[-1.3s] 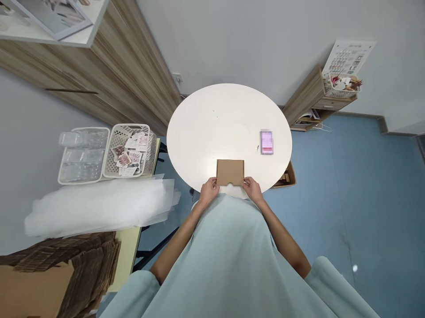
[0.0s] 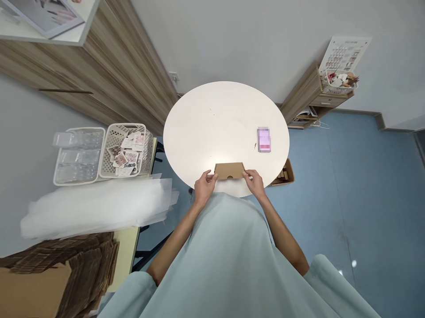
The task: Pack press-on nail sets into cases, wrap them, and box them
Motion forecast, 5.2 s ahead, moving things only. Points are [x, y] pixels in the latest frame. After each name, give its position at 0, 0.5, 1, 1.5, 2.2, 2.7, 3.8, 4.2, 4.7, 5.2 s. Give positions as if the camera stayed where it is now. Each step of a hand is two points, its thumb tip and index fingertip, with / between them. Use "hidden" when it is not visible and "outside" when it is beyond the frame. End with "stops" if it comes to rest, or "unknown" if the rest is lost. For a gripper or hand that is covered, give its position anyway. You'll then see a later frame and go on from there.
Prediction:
small brown cardboard mailer box: [230, 170] [230, 174] [230, 172] [231, 172] [235, 187] [270, 206] [316, 172] [306, 164] [288, 161] [282, 162]
left hand: [216, 175]/[213, 171] [217, 173]/[214, 172] [219, 170]/[217, 171] [218, 171]/[217, 170] [224, 196]/[222, 192] [262, 218]/[256, 211] [312, 177]/[304, 175] [305, 168]/[300, 167] [290, 163]/[288, 162] [282, 164]/[280, 163]
right hand: [244, 172]/[242, 174] [244, 171]/[243, 176] [244, 169]/[242, 174] [245, 169]/[243, 173] [250, 193]/[246, 190] [289, 218]/[285, 213] [331, 176]/[331, 177] [313, 166]/[314, 166] [290, 163]/[291, 163] [282, 163]/[283, 163]

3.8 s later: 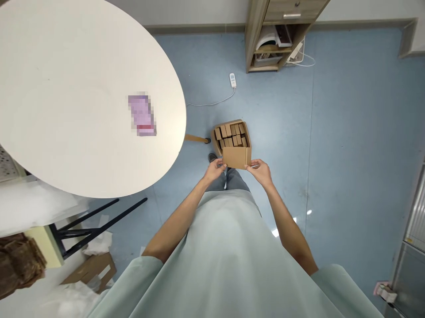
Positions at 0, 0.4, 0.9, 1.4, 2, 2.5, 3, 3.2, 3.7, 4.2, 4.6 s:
small brown cardboard mailer box: [236, 157] [238, 141] [236, 130] [234, 130] [237, 129] [237, 129] [237, 129] [237, 129] [237, 129] hidden hidden
left hand: [228, 164]/[225, 160] [235, 147]/[234, 145] [232, 136]/[233, 133] [225, 137]/[226, 134] [227, 142]/[227, 141] [223, 162]/[223, 157] [149, 208]/[163, 189] [88, 246]/[114, 217] outside/[22, 266] outside outside
right hand: [245, 166]/[250, 164] [241, 146]/[245, 145] [236, 134]/[239, 133] [232, 132]/[235, 132] [234, 142]/[238, 140] [236, 155]/[236, 153] [181, 187]/[186, 185] [132, 219]/[142, 214] [23, 269]/[44, 258] outside outside

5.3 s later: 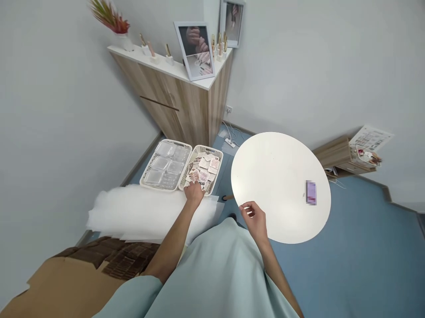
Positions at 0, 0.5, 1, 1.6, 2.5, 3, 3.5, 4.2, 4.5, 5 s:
card of dark purple press-on nails: hidden hidden [198, 176] [267, 194] [285, 205] [282, 204] [285, 206] [281, 202] [280, 201] [279, 207]
left hand: [203, 190]/[197, 185] [199, 189]/[192, 180] [206, 183]/[197, 175] [264, 189]/[268, 188] [283, 204]/[281, 197] [275, 201]/[269, 190] [281, 203]/[284, 201] [283, 205]/[273, 195] [276, 201]/[269, 191] [281, 207]/[278, 196]
right hand: [241, 206]/[242, 209] [245, 206]/[245, 209] [256, 203]/[255, 206] [272, 204]/[276, 188] [280, 213]/[292, 191] [286, 214]/[300, 191] [287, 216]/[300, 192] [281, 211]/[292, 190] [282, 210]/[295, 188] [280, 206]/[276, 205]

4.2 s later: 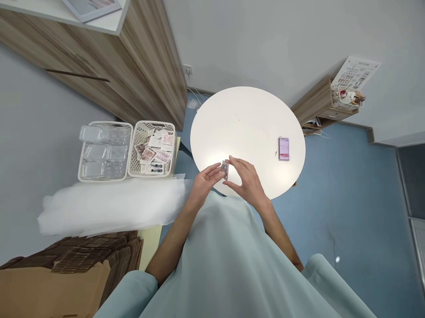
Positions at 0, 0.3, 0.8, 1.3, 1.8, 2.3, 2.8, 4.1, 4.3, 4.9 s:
card of dark purple press-on nails: [225, 170] [225, 168] [228, 175] [228, 164] [227, 167] [225, 170] [224, 166] [235, 177] [230, 176] [212, 173]
left hand: [225, 172]/[222, 163] [219, 170]/[216, 160] [227, 175]/[226, 163] [224, 172]/[219, 160] [222, 168]/[218, 159] [226, 174]/[228, 162] [221, 170]/[216, 163] [236, 177]/[228, 175] [231, 176]/[223, 174] [182, 176]/[179, 171]
right hand: [226, 179]/[229, 154] [229, 178]/[236, 150] [229, 174]/[227, 173] [235, 164]/[233, 166] [232, 169]/[230, 171] [230, 171]/[227, 175] [233, 173]/[231, 177] [235, 183]/[234, 166] [229, 183]/[227, 166] [212, 179]/[211, 164]

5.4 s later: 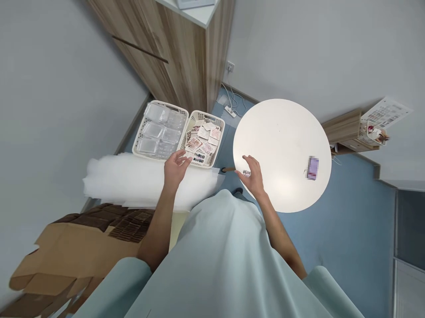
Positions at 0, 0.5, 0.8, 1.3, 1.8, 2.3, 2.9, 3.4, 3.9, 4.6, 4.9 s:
clear hinged plastic case: [155, 112] [155, 112] [160, 113] [187, 128] [255, 173] [273, 186] [276, 186] [274, 189] [263, 182] [235, 178] [233, 179]
left hand: [192, 158]/[186, 150] [162, 129]/[147, 116] [172, 115]/[151, 102] [196, 136]/[179, 112] [265, 185]/[255, 153] [285, 196]/[272, 170] [287, 196]/[274, 170] [277, 182]/[270, 173] [267, 179]/[265, 180] [236, 178]/[233, 174] [235, 180]/[232, 175]
right hand: [237, 170]/[241, 156] [214, 163]/[217, 147] [217, 166]/[219, 152] [225, 170]/[228, 157] [257, 180]/[257, 163] [280, 194]/[278, 179] [290, 191]/[283, 178] [292, 191]/[287, 189] [273, 195]/[266, 197] [248, 177]/[250, 168] [246, 177]/[249, 170]

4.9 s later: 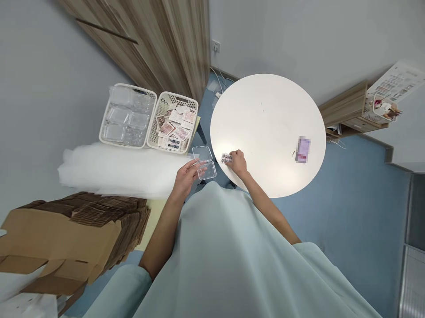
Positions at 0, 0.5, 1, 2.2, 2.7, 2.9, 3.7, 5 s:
card of dark purple press-on nails: [227, 158] [240, 162] [259, 161] [244, 171] [244, 174] [243, 175] [248, 168] [233, 160]
clear hinged plastic case: [205, 163] [223, 160] [244, 161] [247, 163] [246, 167] [248, 168] [248, 168] [233, 160]
left hand: [201, 163]/[200, 159] [221, 159]/[220, 155] [243, 159]/[241, 157] [241, 162]/[243, 157] [240, 166]/[242, 161] [241, 165]/[243, 159] [245, 163]/[244, 155] [230, 163]/[225, 159]
right hand: [227, 163]/[229, 155] [243, 162]/[244, 161] [265, 161]/[265, 160] [259, 155]/[257, 155] [259, 149]/[255, 153] [266, 153]/[260, 155] [256, 176]/[254, 179] [237, 162]/[238, 169]

